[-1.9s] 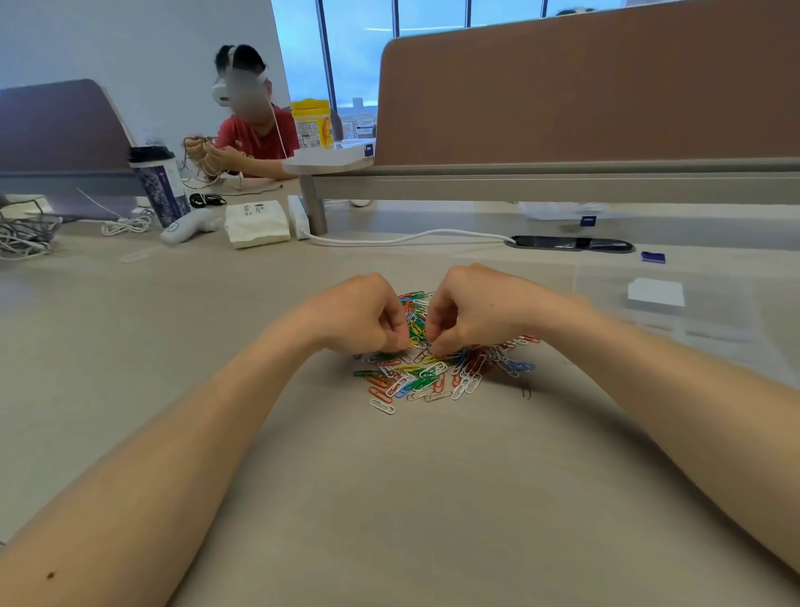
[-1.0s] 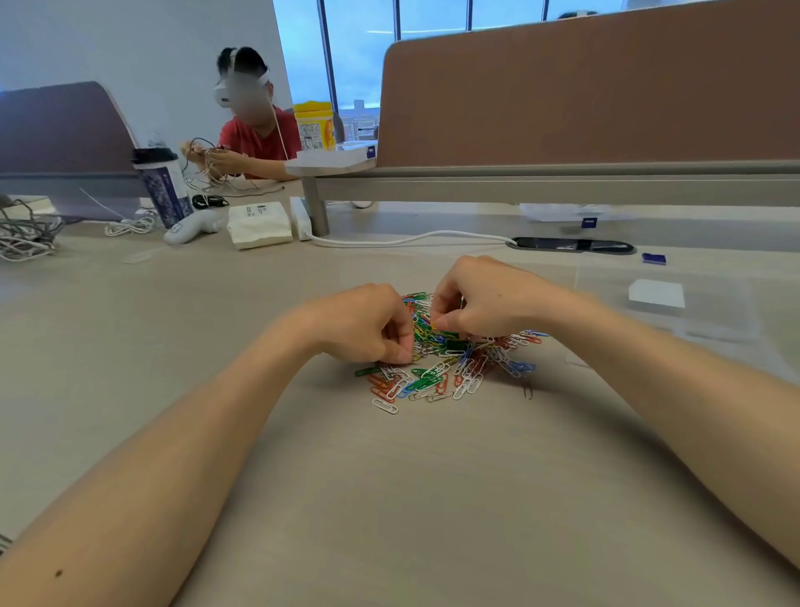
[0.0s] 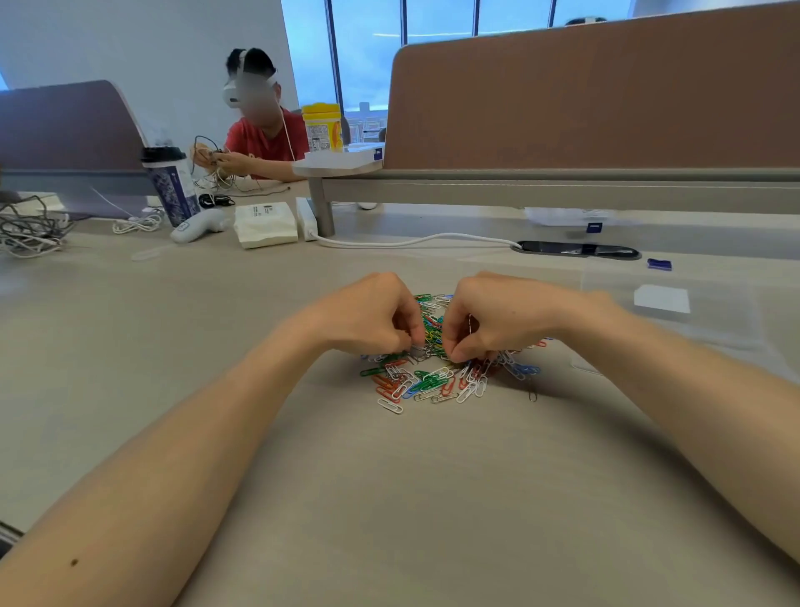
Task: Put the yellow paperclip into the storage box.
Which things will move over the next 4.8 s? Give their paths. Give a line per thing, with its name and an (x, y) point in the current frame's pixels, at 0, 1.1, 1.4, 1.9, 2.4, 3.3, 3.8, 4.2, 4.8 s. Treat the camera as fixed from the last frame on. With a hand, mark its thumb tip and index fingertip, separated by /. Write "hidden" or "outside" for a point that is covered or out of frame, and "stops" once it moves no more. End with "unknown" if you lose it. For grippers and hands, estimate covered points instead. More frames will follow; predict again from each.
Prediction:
yellow paperclip: hidden hidden (383, 377) (386, 379) (384, 368) (595, 315) hidden hidden hidden
yellow paperclip: hidden (441, 340) (441, 339) (441, 341) (449, 335) (606, 331) hidden hidden hidden
left hand: (405, 339)/(423, 347) (382, 374)/(380, 367) (389, 355)/(377, 358) (384, 382)/(385, 369) (381, 366)/(378, 363) (592, 315)/(587, 310) (589, 330)/(603, 315) (533, 294)/(533, 288) (463, 343)/(461, 341)
right hand: (451, 356)/(448, 359) (444, 337)/(449, 339) (443, 335)/(449, 337) (441, 339)/(447, 340) (449, 333)/(455, 332) (613, 333)/(617, 323) (628, 330)/(616, 323) (549, 307)/(553, 307) (481, 350)/(486, 349)

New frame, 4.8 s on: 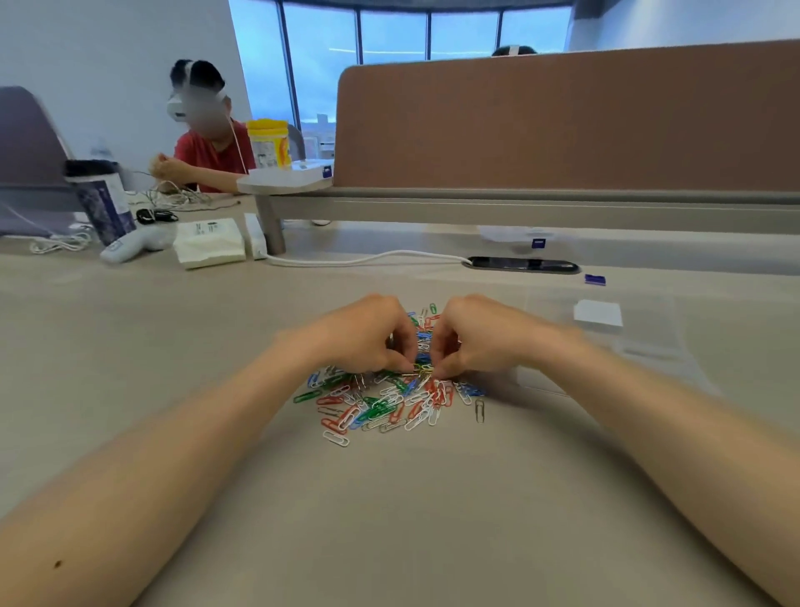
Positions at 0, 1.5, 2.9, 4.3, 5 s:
yellow paperclip: hidden hidden (411, 354) (405, 357) (549, 352)
yellow paperclip: hidden hidden hidden (462, 332) (559, 354)
left hand: (413, 366)/(411, 363) (409, 353)/(407, 356) (412, 359)/(411, 356) (404, 363)/(396, 365) (546, 349)/(551, 335)
right hand: (431, 372)/(435, 371) (439, 355)/(441, 358) (434, 350)/(435, 353) (466, 329)/(469, 332) (564, 349)/(553, 342)

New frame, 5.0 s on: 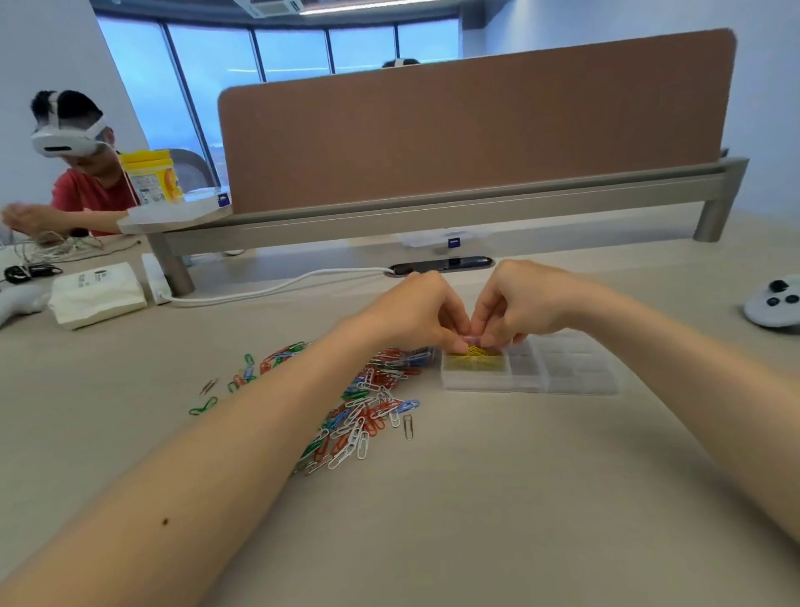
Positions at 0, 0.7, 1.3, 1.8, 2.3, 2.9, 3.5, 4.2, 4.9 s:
small bunch of yellow paperclips: hidden hidden hidden hidden hidden (314, 379) (314, 379) (314, 379) (306, 352)
small bunch of yellow paperclips: hidden hidden hidden hidden hidden hidden (292, 408) (273, 388) (281, 400)
left hand: (467, 347)/(469, 332) (297, 383)/(307, 372) (285, 388)/(292, 384) (281, 391)/(280, 392) (266, 411)/(274, 402) (274, 398)/(272, 398) (282, 400)/(282, 397) (267, 379)/(267, 382) (258, 364)/(268, 360)
right hand: (483, 344)/(472, 338) (310, 374)/(315, 370) (322, 368)/(316, 376) (309, 376)/(312, 375) (307, 385)/(302, 383) (320, 379)/(322, 381) (313, 380)/(323, 371) (324, 363)/(333, 368) (317, 353)/(303, 356)

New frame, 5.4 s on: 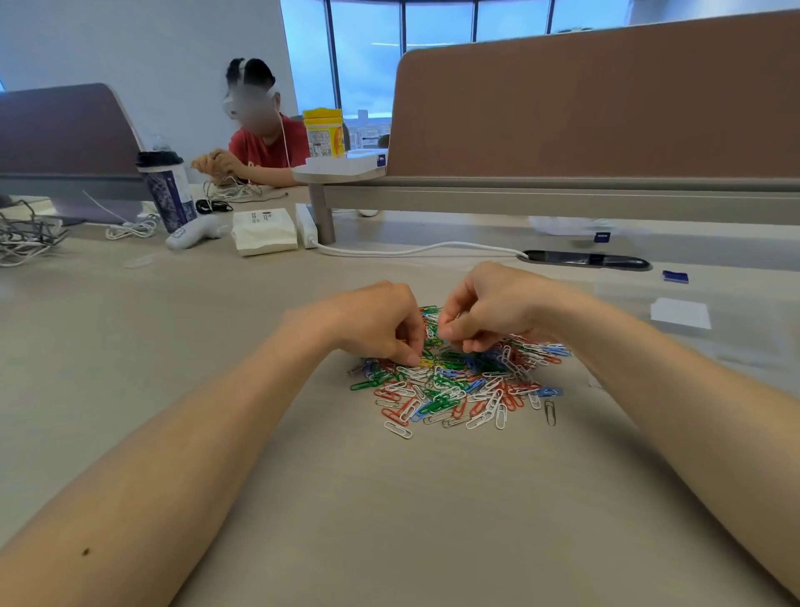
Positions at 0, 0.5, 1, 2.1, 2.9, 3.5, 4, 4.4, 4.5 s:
small bunch of yellow paperclips: (446, 324) (442, 333) (438, 343) (455, 345) (521, 320) (618, 348) hidden hidden hidden
small bunch of yellow paperclips: (424, 363) (425, 354) (426, 344) (427, 348) (459, 321) (601, 319) (616, 342) hidden hidden
left hand: (419, 360)/(418, 358) (411, 348)/(408, 348) (419, 343)/(419, 344) (420, 345)/(420, 348) (456, 318)/(452, 320) (598, 321)/(601, 308) (616, 332)/(618, 323) (609, 324)/(617, 325) (583, 300)/(593, 300)
right hand: (443, 337)/(442, 338) (426, 364)/(438, 356) (443, 346)/(448, 348) (455, 345)/(461, 339) (523, 316)/(534, 322) (625, 340)/(613, 340) (647, 349)/(632, 333) stops

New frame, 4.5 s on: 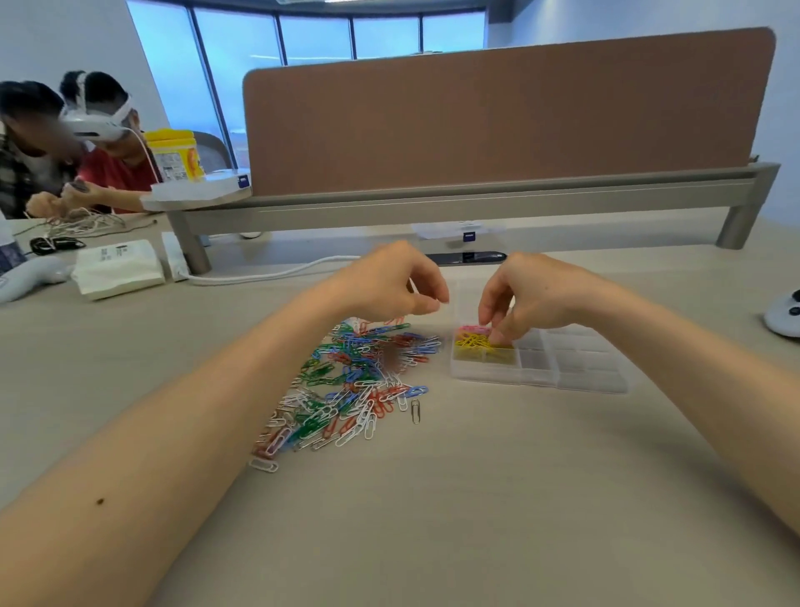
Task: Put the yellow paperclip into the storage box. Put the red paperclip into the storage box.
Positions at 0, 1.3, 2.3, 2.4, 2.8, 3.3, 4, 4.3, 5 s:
yellow paperclip: hidden hidden (282, 343) (291, 333) (399, 308) (475, 338) hidden hidden hidden
yellow paperclip: hidden (329, 365) (321, 347) (322, 336) (427, 305) (490, 340) hidden hidden hidden
left hand: (438, 303)/(447, 302) (254, 352)/(265, 346) (269, 351)/(279, 337) (278, 342)/(286, 330) (389, 308)/(393, 300) (478, 335)/(478, 328) (383, 340)/(381, 340) (376, 365)/(381, 357) (388, 362)/(383, 362)
right hand: (494, 341)/(485, 326) (322, 357)/(321, 351) (312, 337)/(307, 341) (315, 323)/(312, 328) (428, 295)/(425, 300) (486, 333)/(489, 334) (415, 351)/(420, 349) (399, 370)/(406, 368) (390, 370)/(392, 362)

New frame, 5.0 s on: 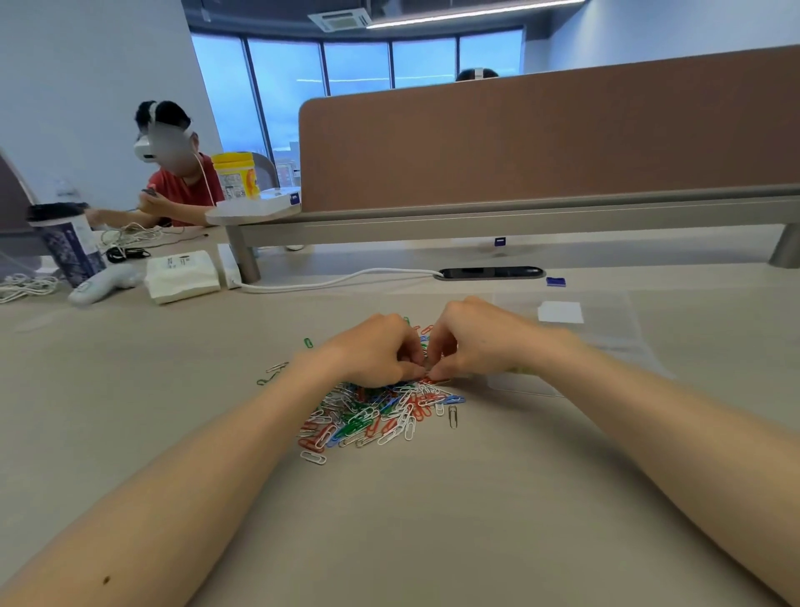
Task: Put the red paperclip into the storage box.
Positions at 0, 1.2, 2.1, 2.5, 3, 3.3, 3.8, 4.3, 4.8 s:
yellow paperclip: hidden hidden (424, 358) (424, 358) (423, 357) (418, 352) (422, 334) (497, 327) hidden
left hand: (425, 368)/(420, 368) (485, 347)/(491, 343) (417, 356)/(417, 348) (397, 357)/(394, 353) (412, 354)/(413, 354) (404, 347)/(408, 352) (412, 339)/(414, 342) (443, 346)/(444, 349) (427, 351)/(426, 355)
right hand: (427, 375)/(428, 368) (529, 353)/(524, 353) (425, 353)/(430, 346) (438, 355)/(440, 353) (437, 356)/(436, 354) (420, 358)/(422, 350) (423, 336)/(424, 339) (502, 325)/(504, 336) (514, 346)/(516, 341)

